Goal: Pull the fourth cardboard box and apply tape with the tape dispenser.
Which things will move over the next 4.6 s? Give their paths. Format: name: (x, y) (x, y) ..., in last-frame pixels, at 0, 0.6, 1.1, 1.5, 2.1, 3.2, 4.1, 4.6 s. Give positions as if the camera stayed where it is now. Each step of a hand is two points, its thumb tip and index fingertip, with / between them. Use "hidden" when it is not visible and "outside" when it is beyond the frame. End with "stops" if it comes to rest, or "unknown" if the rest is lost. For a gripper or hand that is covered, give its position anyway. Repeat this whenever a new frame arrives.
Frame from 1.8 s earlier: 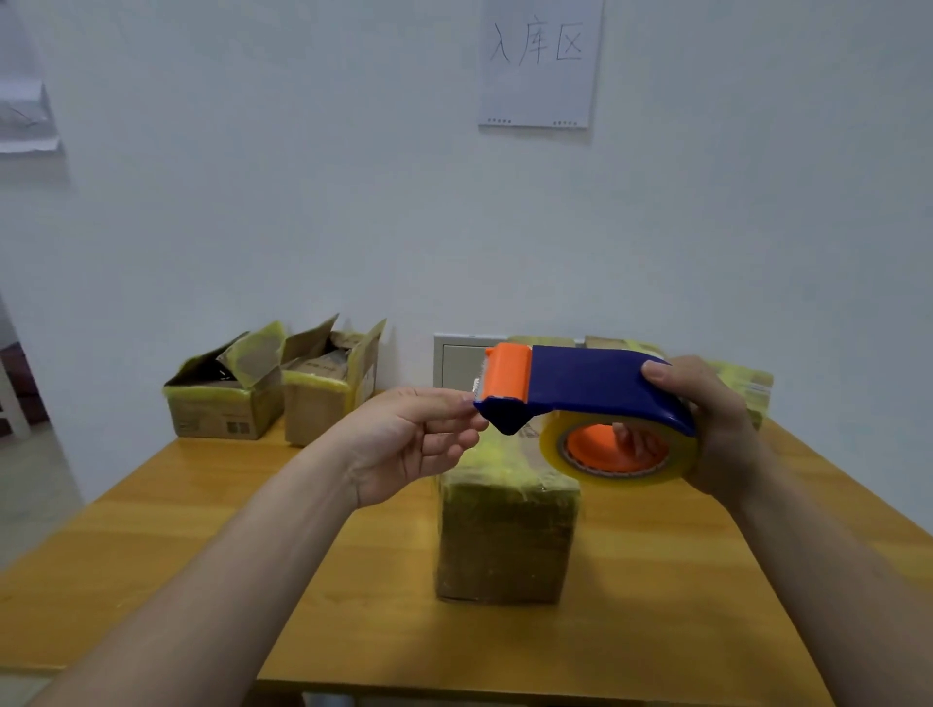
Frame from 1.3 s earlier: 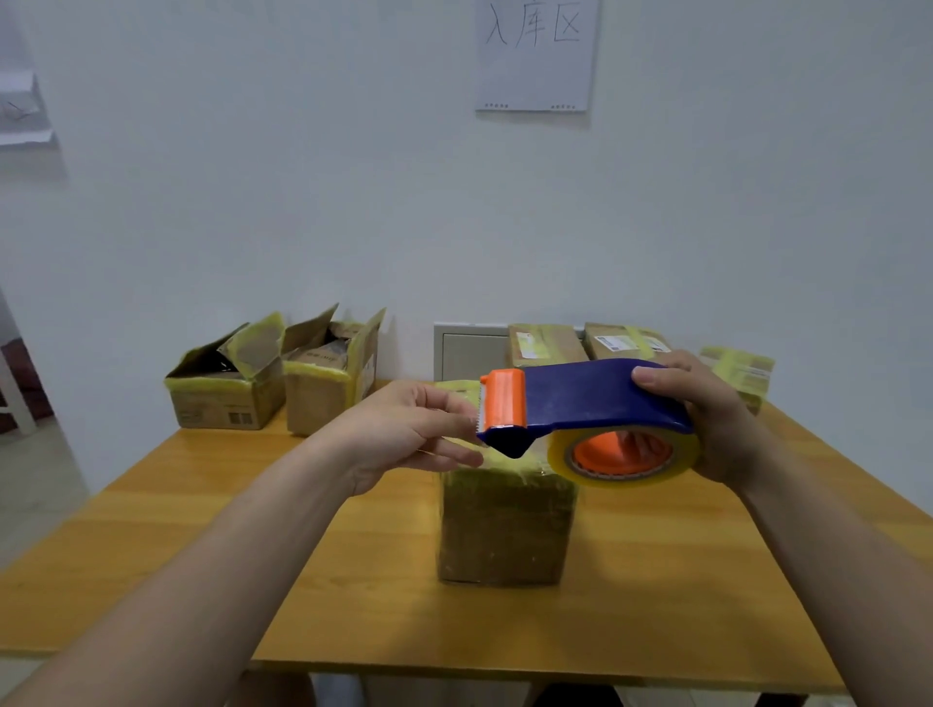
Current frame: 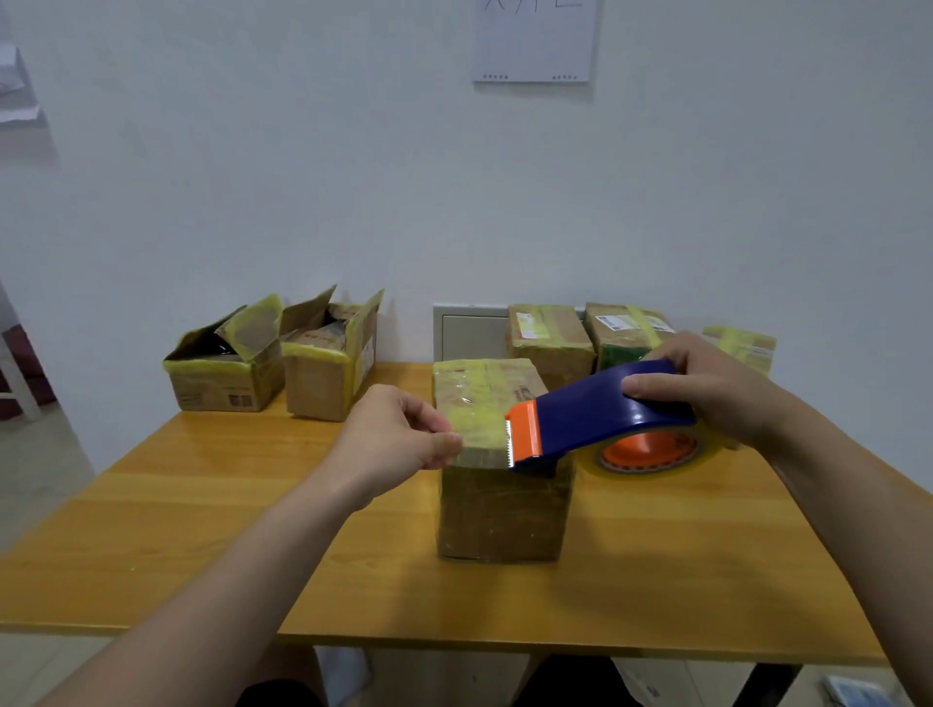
blue and orange tape dispenser: (612, 418) (598, 415) (596, 414) (596, 417) (632, 425) (635, 434) (624, 440) (640, 447)
brown cardboard box sealed with yellow tape: (500, 469) (500, 469) (500, 469) (500, 469) (505, 469) (499, 469) (466, 469) (463, 471)
left hand: (458, 440)/(451, 443) (451, 442)/(443, 445) (478, 413)/(484, 388) (483, 440)/(493, 403) (523, 447)/(495, 416) (528, 453)/(533, 400) (525, 452)/(506, 409) (523, 448)/(517, 400)
right hand: (622, 377)/(629, 409) (590, 385)/(600, 400) (589, 385)/(603, 402) (596, 388)/(612, 409) (636, 396)/(640, 416) (635, 407)/(647, 430) (629, 409)/(638, 439) (646, 418)/(676, 451)

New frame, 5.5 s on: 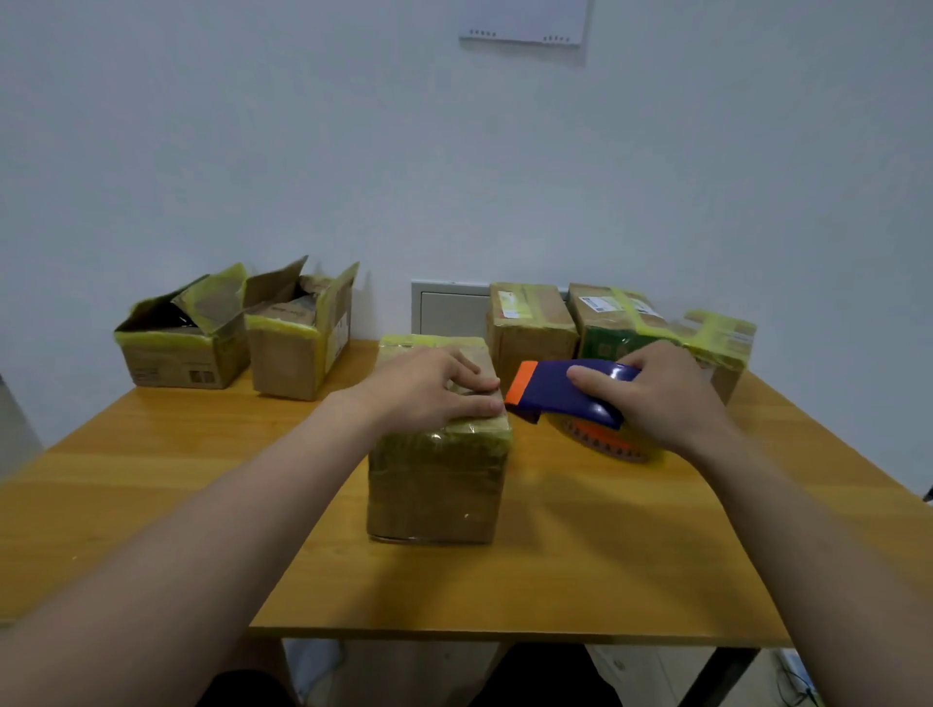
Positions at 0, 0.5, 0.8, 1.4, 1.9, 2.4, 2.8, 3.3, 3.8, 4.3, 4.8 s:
blue and orange tape dispenser: (590, 404) (515, 312) (447, 306) (467, 315) (455, 316) (453, 317) (455, 313) (469, 314) (463, 313) (464, 313) (486, 309)
brown cardboard box sealed with yellow tape: (436, 450) (430, 446) (439, 463) (438, 466) (441, 463) (436, 469) (444, 470) (442, 466) (439, 461) (435, 460) (431, 458)
left hand: (511, 401)/(500, 381) (453, 442)/(468, 407) (442, 437)/(462, 418) (519, 453)/(502, 456) (425, 405)/(437, 422) (439, 366)/(411, 412) (454, 370)/(441, 416) (506, 424)/(464, 447) (503, 441)/(458, 447) (374, 389)/(377, 369) (372, 375)/(359, 364)
right hand: (565, 367)/(608, 407) (537, 275)/(518, 306) (481, 273)/(460, 301) (504, 284)/(477, 303) (491, 288)/(460, 311) (489, 288)/(462, 309) (489, 288)/(465, 304) (508, 288)/(476, 305) (505, 280)/(470, 305) (503, 294)/(477, 300) (524, 296)/(496, 302)

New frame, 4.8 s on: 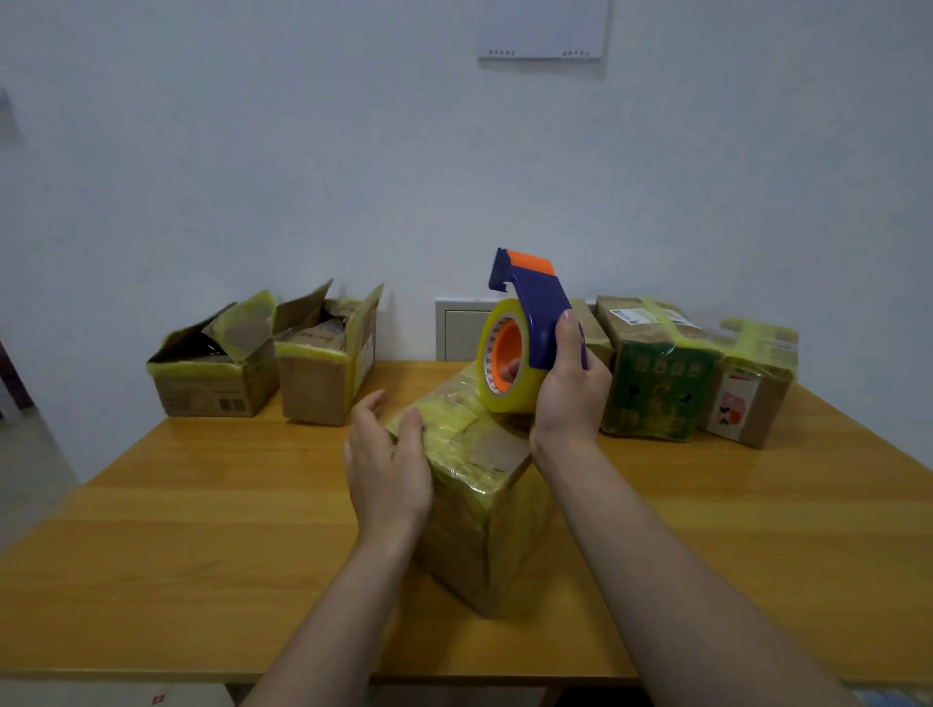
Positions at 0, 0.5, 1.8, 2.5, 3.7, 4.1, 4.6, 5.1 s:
blue and orange tape dispenser: (526, 329) (557, 320) (604, 356) (633, 358) (630, 366) (627, 384) (624, 406) (638, 395)
brown cardboard box sealed with yellow tape: (474, 487) (496, 486) (492, 462) (526, 473) stops
left hand: (411, 402)/(395, 390) (467, 459)/(450, 394) (504, 466)/(530, 402) (545, 456)/(549, 421) (499, 401)/(496, 351) (494, 357)/(471, 350) (505, 457)/(472, 393) (492, 378)/(487, 393)
right hand: (567, 315)/(536, 322) (598, 301)/(569, 310) (653, 325)/(621, 340) (678, 308)/(638, 328) (670, 314)/(616, 344) (654, 319)/(625, 364) (645, 345)/(623, 382) (686, 348)/(630, 368)

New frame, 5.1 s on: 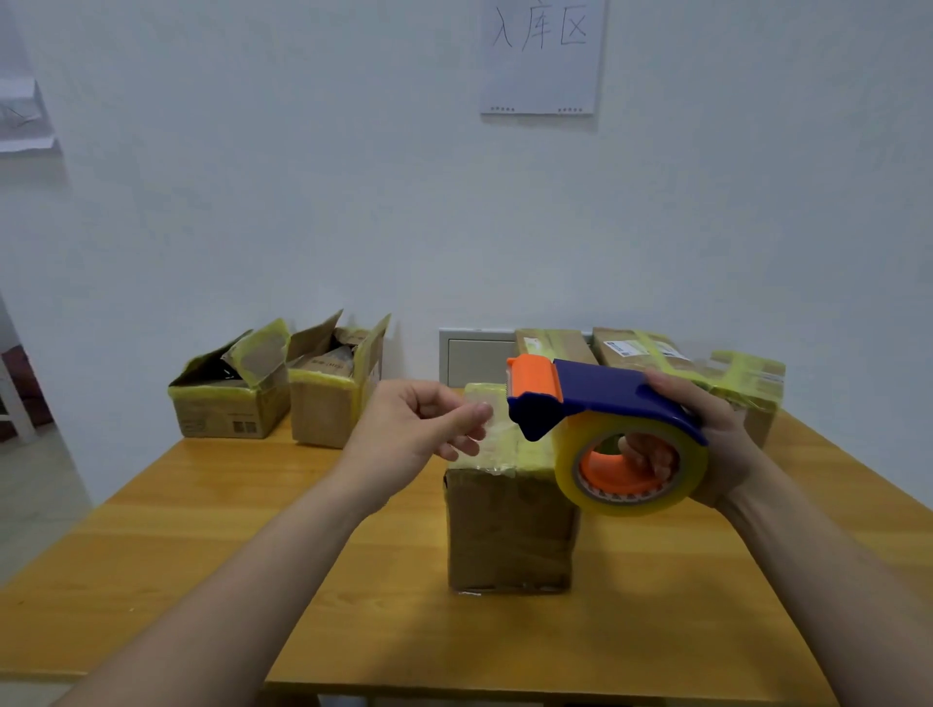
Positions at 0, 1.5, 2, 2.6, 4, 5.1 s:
blue and orange tape dispenser: (612, 426) (670, 451) (670, 449) (664, 454) (679, 461) (703, 472)
brown cardboard box sealed with yellow tape: (510, 499) (510, 499) (510, 499) (510, 499) (524, 502) (529, 504)
left hand: (485, 409)/(481, 421) (459, 444)/(453, 450) (472, 452)/(460, 457) (475, 461)/(459, 462) (573, 471)/(554, 396) (589, 465)/(557, 414)
right hand: (650, 386)/(608, 401) (690, 414)/(660, 434) (668, 404)/(674, 435) (667, 423)/(654, 438) (683, 428)/(677, 449) (713, 440)/(715, 466)

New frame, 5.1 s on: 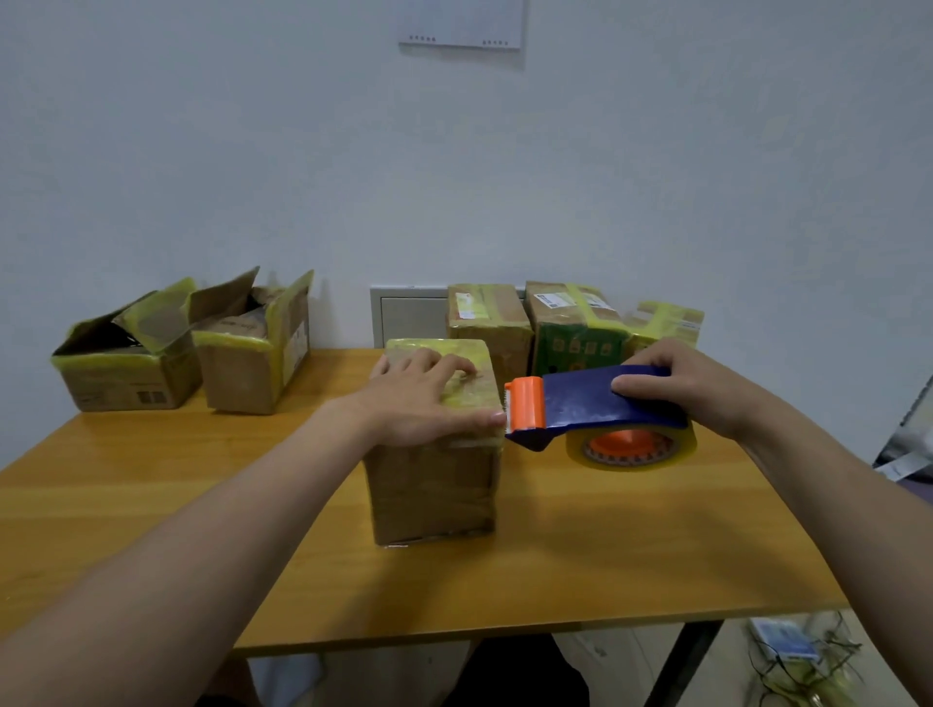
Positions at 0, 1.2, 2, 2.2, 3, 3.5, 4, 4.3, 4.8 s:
blue and orange tape dispenser: (605, 411) (610, 404) (599, 406) (577, 411) (615, 396) (608, 455) (567, 401) (568, 370) (507, 300)
left hand: (498, 411)/(476, 364) (490, 393)/(481, 360) (491, 396)/(482, 361) (491, 394)/(481, 360) (488, 396)/(479, 360) (484, 395)/(478, 360) (501, 400)/(480, 368) (499, 386)/(480, 369) (513, 419)/(474, 389)
right hand: (609, 377)/(619, 405) (614, 390)/(621, 405) (551, 390)/(592, 387) (528, 382)/(577, 363) (566, 388)/(607, 370) (568, 404)/(594, 402) (546, 376)/(597, 387) (555, 346)/(600, 360) (525, 261)/(513, 305)

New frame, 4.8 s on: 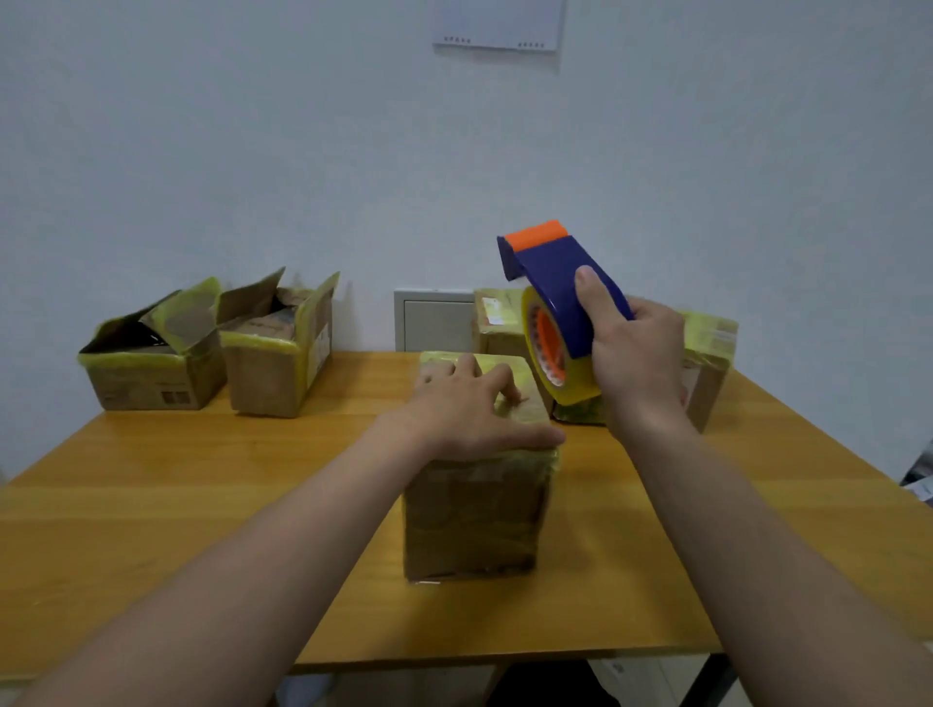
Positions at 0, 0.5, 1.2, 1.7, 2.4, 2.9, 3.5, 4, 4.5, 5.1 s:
blue and orange tape dispenser: (561, 309) (503, 319) (498, 325) (501, 322) (517, 319) (511, 323) (511, 320) (521, 321) (509, 325) (492, 329)
brown cardboard box sealed with yellow tape: (477, 475) (470, 479) (476, 479) (472, 478) (465, 480) (467, 480) (468, 478) (468, 473) (455, 470) (459, 475)
left hand: (561, 433)/(513, 399) (511, 448)/(479, 395) (465, 454)/(475, 410) (449, 450)/(469, 410) (479, 464)/(483, 430) (519, 461)/(513, 446) (533, 462)/(530, 442) (554, 457)/(537, 444) (556, 447)/(528, 453) (431, 436)/(436, 395)
right hand: (583, 269)/(567, 315) (534, 287)/(514, 305) (521, 303)/(505, 321) (528, 303)/(505, 323) (550, 307)/(520, 322) (544, 310)/(514, 325) (547, 309)/(516, 324) (564, 313)/(526, 322) (540, 314)/(506, 331) (523, 328)/(489, 348)

